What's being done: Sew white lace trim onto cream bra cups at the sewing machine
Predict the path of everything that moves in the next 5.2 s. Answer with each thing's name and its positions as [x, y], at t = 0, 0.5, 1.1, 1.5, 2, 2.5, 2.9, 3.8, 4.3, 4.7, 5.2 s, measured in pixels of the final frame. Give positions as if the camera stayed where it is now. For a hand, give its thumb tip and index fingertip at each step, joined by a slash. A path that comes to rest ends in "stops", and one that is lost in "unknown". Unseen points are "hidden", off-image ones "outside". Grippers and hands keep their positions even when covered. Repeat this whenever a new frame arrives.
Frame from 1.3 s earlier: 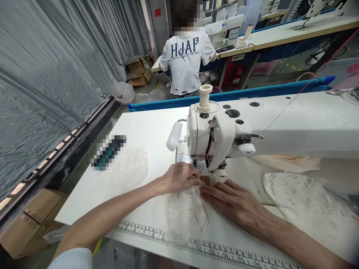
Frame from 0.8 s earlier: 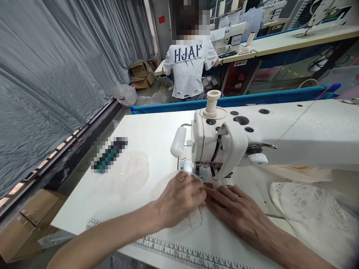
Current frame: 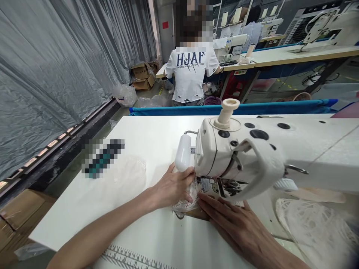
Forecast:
white lace bra cup: [187, 198] [188, 196] [184, 183] [183, 181] [175, 169] [159, 212] [165, 242] outside [166, 213] [169, 198] [167, 184]
left hand: [197, 200]/[192, 188] [189, 188]/[194, 190] [186, 201]/[194, 207] [186, 199]/[192, 206] [192, 196]/[192, 188] [156, 248]/[157, 230] outside outside [184, 188]/[179, 187] [186, 173]/[183, 168] [188, 195]/[193, 201]
right hand: [218, 214]/[200, 202] [219, 216]/[201, 205] [216, 218]/[202, 209] [213, 218]/[204, 206] [212, 219]/[202, 202] outside/[162, 235] outside outside [213, 207]/[204, 202] [217, 208]/[193, 198] [227, 207]/[202, 192]

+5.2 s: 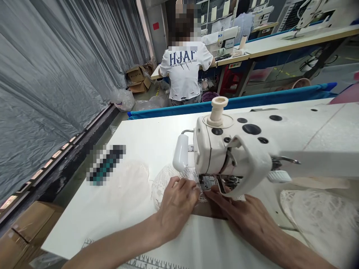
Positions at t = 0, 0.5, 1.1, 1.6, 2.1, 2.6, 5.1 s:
white lace bra cup: [170, 185] [170, 189] [168, 184] [169, 184] [169, 172] [171, 173] [299, 226]
left hand: [192, 194]/[197, 199] [199, 205]/[203, 200] [195, 192]/[196, 196] [198, 192]/[198, 196] [191, 180]/[197, 184] [196, 191]/[201, 198] [306, 255]/[306, 256]
right hand: [231, 202]/[205, 189] [220, 197]/[201, 182] [221, 205]/[206, 204] [223, 208]/[207, 204] [223, 200]/[206, 195] [226, 207]/[205, 200] unknown

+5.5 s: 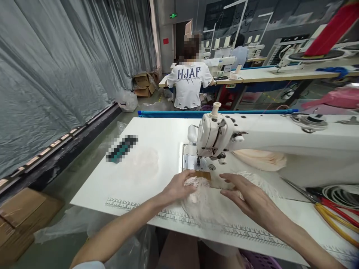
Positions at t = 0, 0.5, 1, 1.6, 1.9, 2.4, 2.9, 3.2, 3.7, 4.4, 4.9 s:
white lace bra cup: [210, 205] [216, 220] [230, 246] [212, 202] [205, 195] [204, 180] [201, 175] stops
left hand: [202, 188]/[198, 170] [205, 203]/[203, 191] [221, 212]/[214, 212] [204, 175]/[201, 177] [197, 170]/[203, 170] [198, 165]/[199, 172] [198, 162]/[196, 168] [201, 175]/[201, 175] [200, 178]/[201, 177] [196, 181]/[195, 188] [202, 180]/[198, 184]
right hand: [222, 189]/[219, 177] [212, 198]/[219, 204] [228, 202]/[233, 211] [212, 184]/[206, 179] [209, 187]/[205, 180] [209, 172]/[204, 169] [209, 168]/[206, 171] [209, 186]/[203, 172] [205, 186]/[205, 181] [213, 188]/[205, 189] [210, 185]/[205, 186]

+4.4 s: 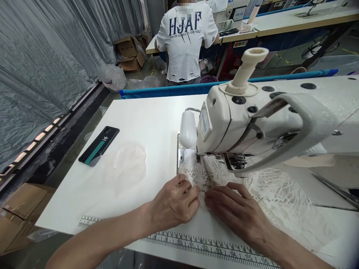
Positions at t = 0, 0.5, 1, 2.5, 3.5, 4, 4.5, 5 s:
left hand: [193, 191]/[192, 200] [202, 188]/[196, 193] [195, 192]/[199, 195] [203, 193]/[192, 199] [202, 199]/[205, 201] [200, 196]/[200, 202] [203, 196]/[205, 200] [195, 191]/[197, 197]
right hand: [218, 204]/[206, 203] [213, 198]/[207, 199] [216, 203]/[205, 201] [212, 199]/[205, 200] [215, 206]/[209, 205] [215, 206]/[209, 205] [218, 209]/[211, 207] [219, 207]/[205, 204]

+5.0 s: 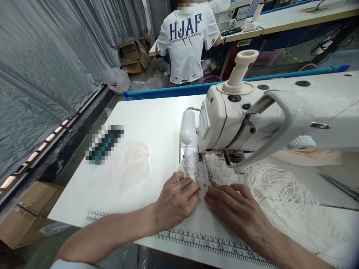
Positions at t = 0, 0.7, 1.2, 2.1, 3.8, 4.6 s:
white lace bra cup: [204, 181] [205, 179] [199, 165] [194, 157] [186, 194] [175, 200]
left hand: [196, 188]/[198, 194] [199, 195]/[204, 195] [200, 169]/[204, 169] [195, 171]/[201, 171] [178, 209]/[184, 213] [191, 173]/[190, 164]
right hand: [219, 204]/[206, 201] [210, 219]/[206, 206] [209, 178]/[207, 168] [212, 188]/[206, 168] [220, 209]/[203, 204] [216, 194]/[202, 194]

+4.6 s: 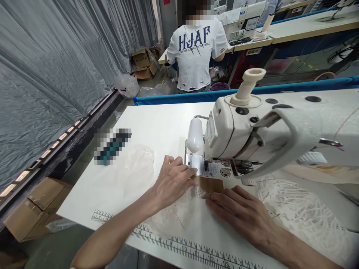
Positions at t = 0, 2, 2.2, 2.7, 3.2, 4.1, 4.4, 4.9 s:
white lace bra cup: [179, 208] [190, 175] [189, 175] [180, 160] [179, 151] outside outside outside
left hand: [196, 180]/[195, 172] [198, 162]/[198, 172] [199, 165]/[203, 172] [200, 178]/[207, 181] [201, 173]/[204, 167] outside unknown
right hand: [222, 205]/[208, 203] [213, 191]/[208, 178] [215, 192]/[208, 182] [218, 194]/[208, 184] [218, 193]/[208, 181] unknown

